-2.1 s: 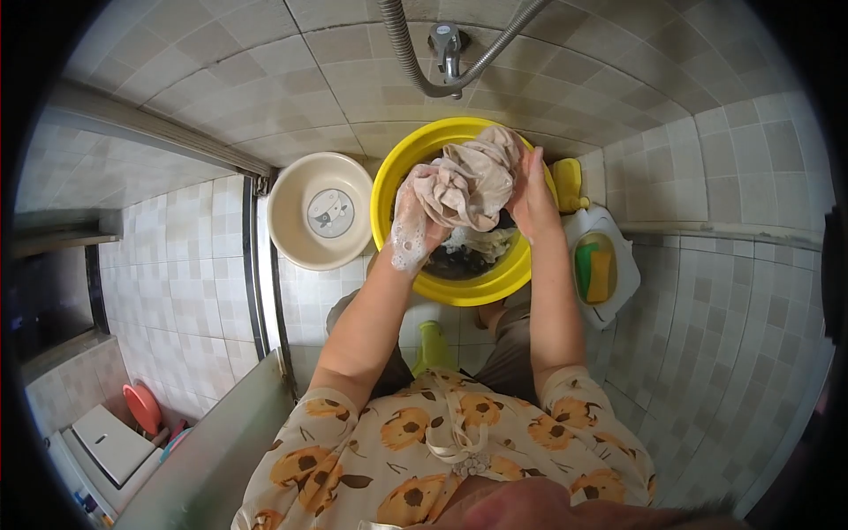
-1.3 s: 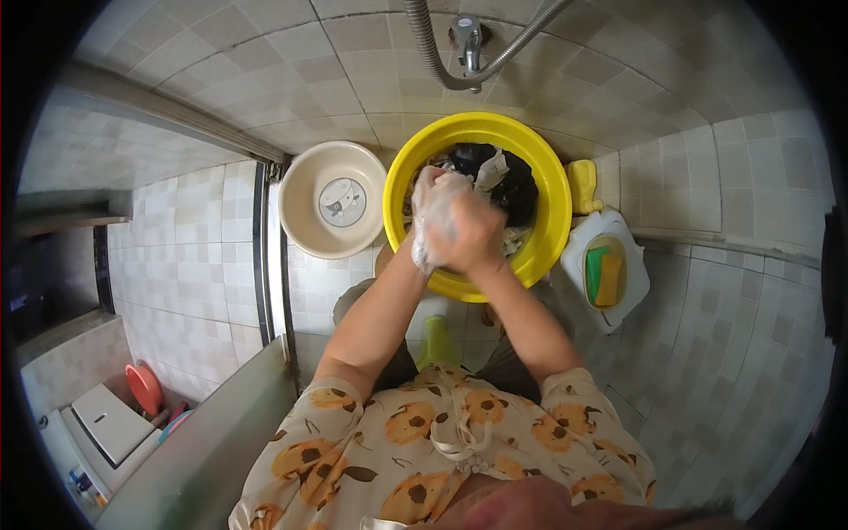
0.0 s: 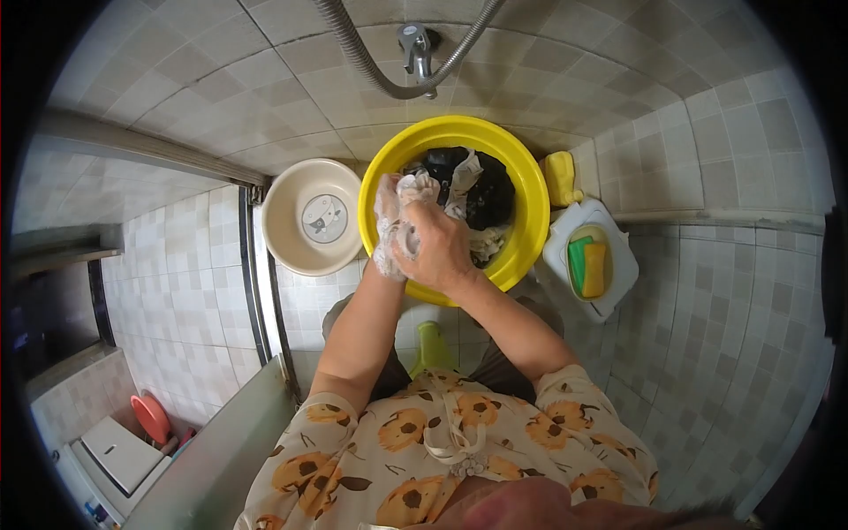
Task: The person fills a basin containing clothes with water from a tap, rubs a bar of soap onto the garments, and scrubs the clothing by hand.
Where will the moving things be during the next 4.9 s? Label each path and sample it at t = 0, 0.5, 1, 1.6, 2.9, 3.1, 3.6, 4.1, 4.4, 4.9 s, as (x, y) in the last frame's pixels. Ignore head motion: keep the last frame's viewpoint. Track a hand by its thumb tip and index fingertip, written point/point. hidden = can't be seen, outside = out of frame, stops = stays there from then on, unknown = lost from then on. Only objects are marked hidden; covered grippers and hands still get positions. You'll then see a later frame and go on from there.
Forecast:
pale pink garment: (403, 219) (486, 178) (453, 192) (455, 198) (453, 192) (449, 200) (459, 163) (438, 213) (469, 211) (462, 207)
left hand: (407, 179)/(421, 181) (437, 167)/(458, 167) (444, 185)/(455, 175) (433, 175)/(458, 168) (408, 157)/(418, 159) (406, 155)/(420, 162) (418, 162)/(441, 167) (423, 168)/(442, 160) (452, 196)/(461, 191) (437, 167)/(466, 172)
right hand: (401, 232)/(408, 201) (514, 150)/(505, 146) (444, 168)/(460, 159) (466, 161)/(472, 151) (528, 148)/(508, 146) (501, 150)/(482, 150) (460, 178)/(462, 160) (390, 268)/(393, 254) (460, 166)/(468, 162) (459, 166)/(469, 164)

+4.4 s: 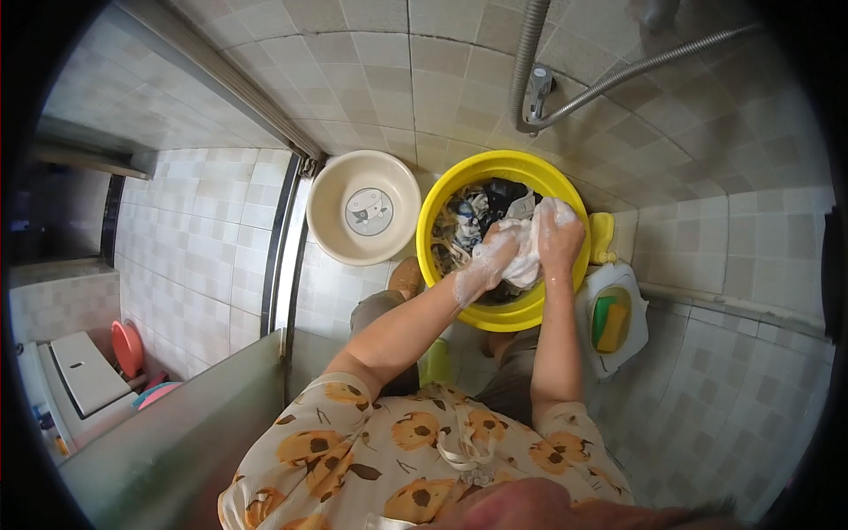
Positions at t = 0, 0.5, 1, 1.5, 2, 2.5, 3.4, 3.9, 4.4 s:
pale pink garment: (529, 246) (524, 241) (522, 239) (543, 231) (547, 225) (511, 222) (497, 234) (490, 230) (484, 230)
left hand: (516, 228)/(525, 226) (515, 199)/(536, 210) (522, 218)/(526, 220) (530, 204)/(544, 207) (508, 190)/(524, 202) (492, 193)/(518, 202) (498, 201)/(514, 206) (500, 206)/(503, 199) (482, 206)/(496, 207)
right hand: (536, 204)/(542, 202) (533, 204)/(540, 204) (527, 209)/(530, 214) (577, 203)/(567, 189) (598, 208)/(586, 195) (523, 222)/(520, 206) (502, 213)/(517, 207) (488, 239)/(505, 215) (482, 242)/(492, 222)

